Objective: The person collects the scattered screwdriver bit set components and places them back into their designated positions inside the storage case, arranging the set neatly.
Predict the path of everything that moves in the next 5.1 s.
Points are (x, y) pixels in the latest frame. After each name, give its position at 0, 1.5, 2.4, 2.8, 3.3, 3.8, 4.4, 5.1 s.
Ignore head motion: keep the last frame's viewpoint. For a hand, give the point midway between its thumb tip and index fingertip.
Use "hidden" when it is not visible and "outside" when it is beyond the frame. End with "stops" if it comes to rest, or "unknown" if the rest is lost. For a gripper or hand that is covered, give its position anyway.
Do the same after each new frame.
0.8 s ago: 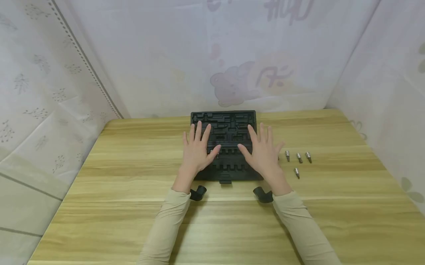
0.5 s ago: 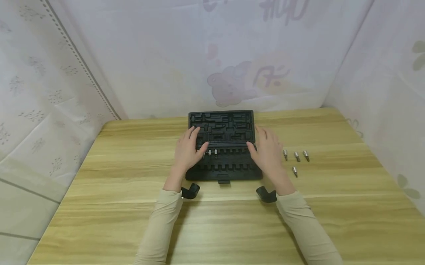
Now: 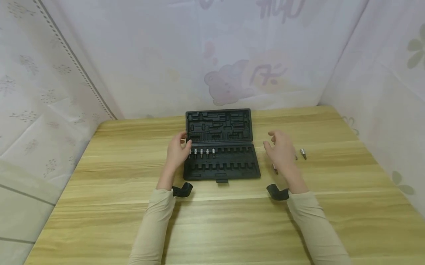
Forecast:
silver screwdriver bit socket: (303, 154) (303, 152) (303, 152) (302, 152) (299, 151) (290, 147) (274, 148) (255, 147)
left hand: (196, 137) (193, 146) stops
right hand: (275, 138) (313, 152) (312, 155) (311, 156) (308, 154) (299, 151) (285, 151) (266, 149)

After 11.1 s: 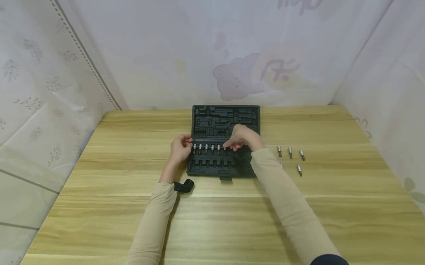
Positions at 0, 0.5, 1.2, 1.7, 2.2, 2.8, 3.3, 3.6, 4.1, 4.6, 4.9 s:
right hand: (234, 147) (243, 142) (258, 142) (269, 141) (282, 141) (300, 143) (308, 148) (310, 150) stops

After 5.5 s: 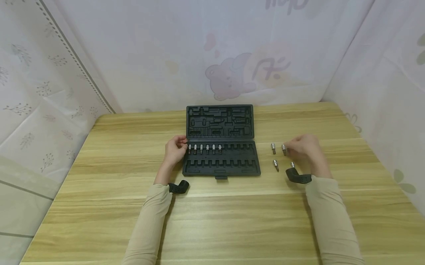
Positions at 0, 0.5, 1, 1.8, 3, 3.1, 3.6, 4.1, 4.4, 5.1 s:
silver screwdriver bit socket: (286, 149) (274, 147) (265, 145) (246, 147) (226, 147) stops
right hand: (295, 147) (284, 143) (273, 142) (254, 143) (233, 145) (233, 146) stops

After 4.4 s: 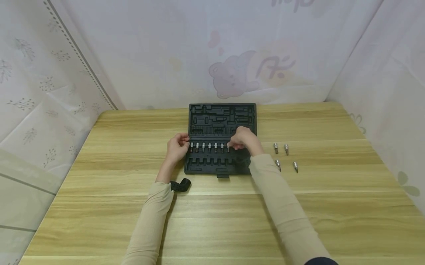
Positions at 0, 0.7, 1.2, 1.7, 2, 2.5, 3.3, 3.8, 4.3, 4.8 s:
right hand: (239, 145) (239, 145) (250, 140) (262, 139) (268, 138) (281, 139) (294, 142) (295, 148) (295, 151) (292, 148)

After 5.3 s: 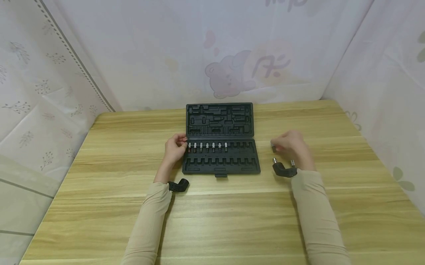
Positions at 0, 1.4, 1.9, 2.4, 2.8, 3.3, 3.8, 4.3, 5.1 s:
silver screwdriver bit socket: (273, 146) (240, 145) (232, 146) stops
right hand: (283, 145) (248, 142) (240, 145) (240, 145) (242, 143) (244, 138) stops

